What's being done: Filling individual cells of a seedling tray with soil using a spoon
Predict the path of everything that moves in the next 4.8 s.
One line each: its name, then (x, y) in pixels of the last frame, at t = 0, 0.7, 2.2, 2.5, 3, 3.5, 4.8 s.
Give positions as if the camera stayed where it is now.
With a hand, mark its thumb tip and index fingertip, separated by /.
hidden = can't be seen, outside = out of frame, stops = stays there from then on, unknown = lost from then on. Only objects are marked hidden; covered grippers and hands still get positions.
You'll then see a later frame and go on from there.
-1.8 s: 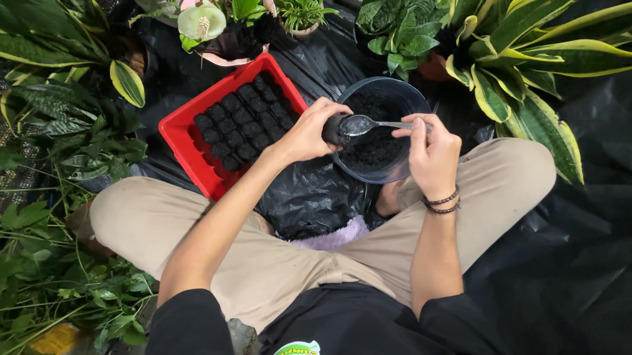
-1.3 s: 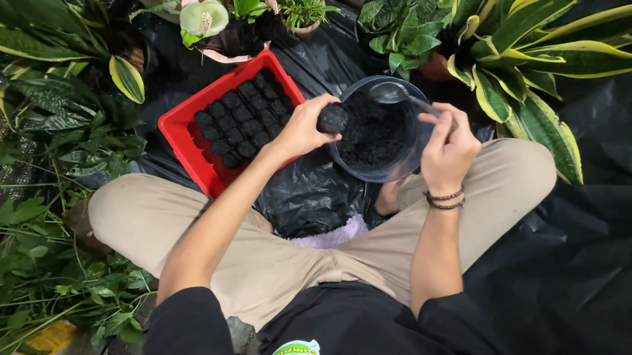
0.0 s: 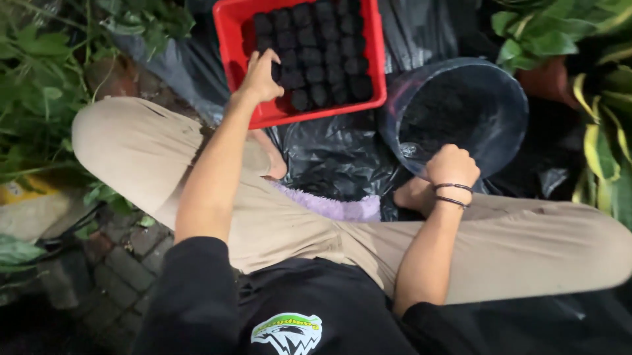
metal spoon: (423, 158) (415, 151) (418, 133) hidden hidden hidden (417, 123)
small black soil-filled seedling bag: (275, 72) (275, 111) (287, 112) stops
left hand: (277, 90)/(276, 62) (280, 126)/(272, 105) (352, 76)/(351, 80) (446, 122)/(472, 101) (463, 126)/(448, 128) (442, 136)/(432, 135) outside
right hand: (442, 160)/(446, 162) (436, 154)/(441, 165) (431, 134)/(441, 133) (490, 120)/(492, 133) (496, 123)/(495, 141) (474, 149)/(480, 137) (458, 139)/(473, 129)

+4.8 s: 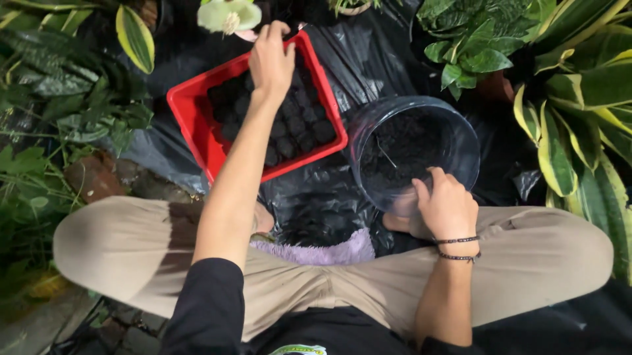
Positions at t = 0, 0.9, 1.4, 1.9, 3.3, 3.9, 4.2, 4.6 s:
small black plastic seedling bag: hidden (283, 35) (364, 125) (380, 169) (376, 168) (374, 173) (368, 175) (369, 172)
left hand: (290, 46)/(286, 30) (285, 36)/(283, 31) (372, 123)/(360, 120) (380, 196)/(370, 192) (373, 182)/(372, 155) (365, 154)/(354, 129) (355, 144)/(367, 130) (355, 148)/(369, 140)
right hand: (418, 184)/(432, 171) (422, 184)/(435, 172) (408, 171)/(419, 158) (397, 191)/(399, 188) (386, 181)/(382, 184) (380, 180)/(385, 173) (374, 180)/(374, 179) (370, 174)/(377, 173)

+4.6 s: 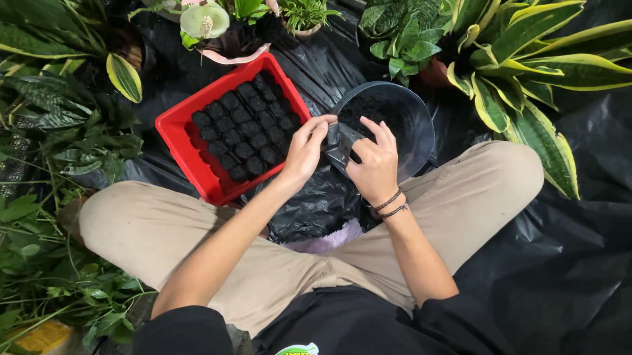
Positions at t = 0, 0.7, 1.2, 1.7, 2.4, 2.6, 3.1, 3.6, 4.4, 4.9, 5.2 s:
left hand: (324, 125)/(336, 118) (321, 123)/(328, 111) (320, 124)/(333, 113) (333, 129)/(347, 127) (322, 138)/(343, 119) (320, 124)/(335, 118) (323, 125)/(338, 115) (324, 126)/(337, 97) (331, 125)/(347, 112) (322, 129)/(344, 107) (325, 124)/(342, 113)

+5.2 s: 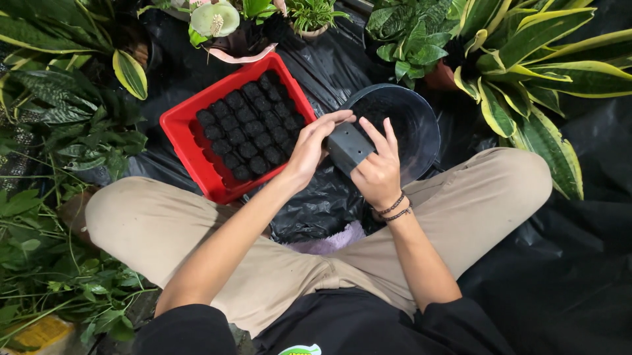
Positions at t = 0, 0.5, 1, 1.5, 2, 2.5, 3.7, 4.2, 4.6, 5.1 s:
small black plastic seedling bag: (349, 146) (347, 145) (347, 146) (347, 149) (346, 143) (348, 147) (351, 146) (337, 138) (345, 138) (356, 146)
left hand: (331, 122)/(348, 111) (337, 123)/(347, 111) (334, 118)/(351, 114) (331, 125)/(353, 117) (329, 116)/(343, 116) (334, 119)/(349, 107) (339, 126)/(355, 120) (320, 113)/(340, 114) (328, 113)/(348, 111) (341, 128)/(358, 119)
right hand: (353, 150)/(343, 143) (356, 152)/(343, 146) (351, 149)/(342, 144) (354, 151)/(340, 144) (356, 149)/(344, 142) (358, 149)/(343, 140) (352, 149)/(344, 139) (393, 135)/(399, 147) (371, 141)/(387, 131) (373, 153)/(371, 140)

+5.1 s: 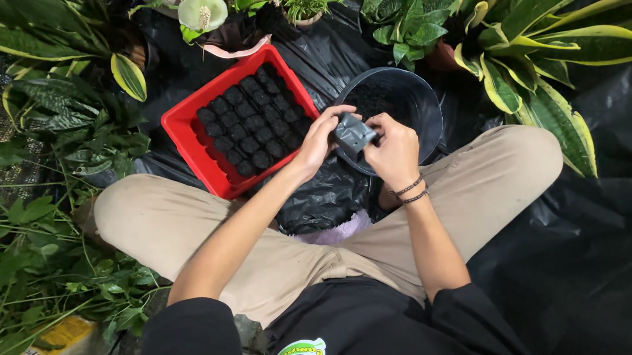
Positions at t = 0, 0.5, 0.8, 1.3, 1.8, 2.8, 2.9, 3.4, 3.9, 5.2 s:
metal spoon: hidden hidden hidden hidden hidden (361, 136) (359, 134) (382, 128) (407, 114) hidden
small black plastic seedling bag: (353, 135) (349, 140) (350, 144) (348, 137) (358, 143) (335, 129) (335, 129) (337, 128) (340, 128) (338, 139)
left hand: (336, 118)/(353, 107) (338, 117)/(353, 114) (342, 118)/(351, 116) (333, 112)/(349, 115) (365, 178)/(366, 115) (357, 149)/(349, 109) (356, 148)/(349, 114) (358, 151)/(349, 109) (360, 147)/(351, 108) (356, 159)/(352, 118)
right hand: (370, 142)/(367, 129) (370, 144)/(363, 124) (368, 140)/(360, 126) (371, 131)/(371, 126) (380, 134)/(381, 131) (367, 144)/(371, 143) (364, 141)/(368, 143) (386, 127)/(392, 138) (389, 121)/(402, 116) (387, 106)/(389, 99)

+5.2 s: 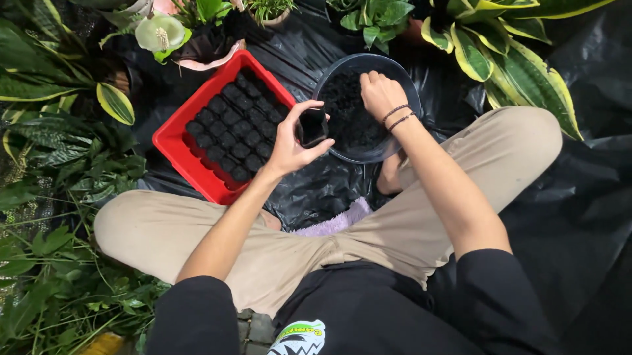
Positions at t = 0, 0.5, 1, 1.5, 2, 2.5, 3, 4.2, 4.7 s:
metal spoon: hidden hidden hidden hidden hidden hidden hidden (390, 95) (371, 90)
small black plastic seedling bag: (312, 127) (310, 125) (314, 124) (310, 125) (309, 123) (307, 119) (304, 117) (341, 113) (343, 104)
left hand: (334, 144)/(321, 104) (331, 139)/(318, 100) (330, 139)/(320, 98) (332, 138)/(319, 97) (332, 137)/(317, 96) (324, 135)/(312, 94) (329, 130)/(308, 89) (340, 123)/(344, 93) (365, 123)/(351, 85)
right hand: (367, 87)/(367, 80) (371, 105)/(374, 106) (374, 93)/(379, 96) (370, 126)/(374, 124) (364, 103)/(361, 117) (372, 87)/(373, 87) (357, 95)/(356, 100) (419, 73)/(408, 85) (369, 99)/(368, 95)

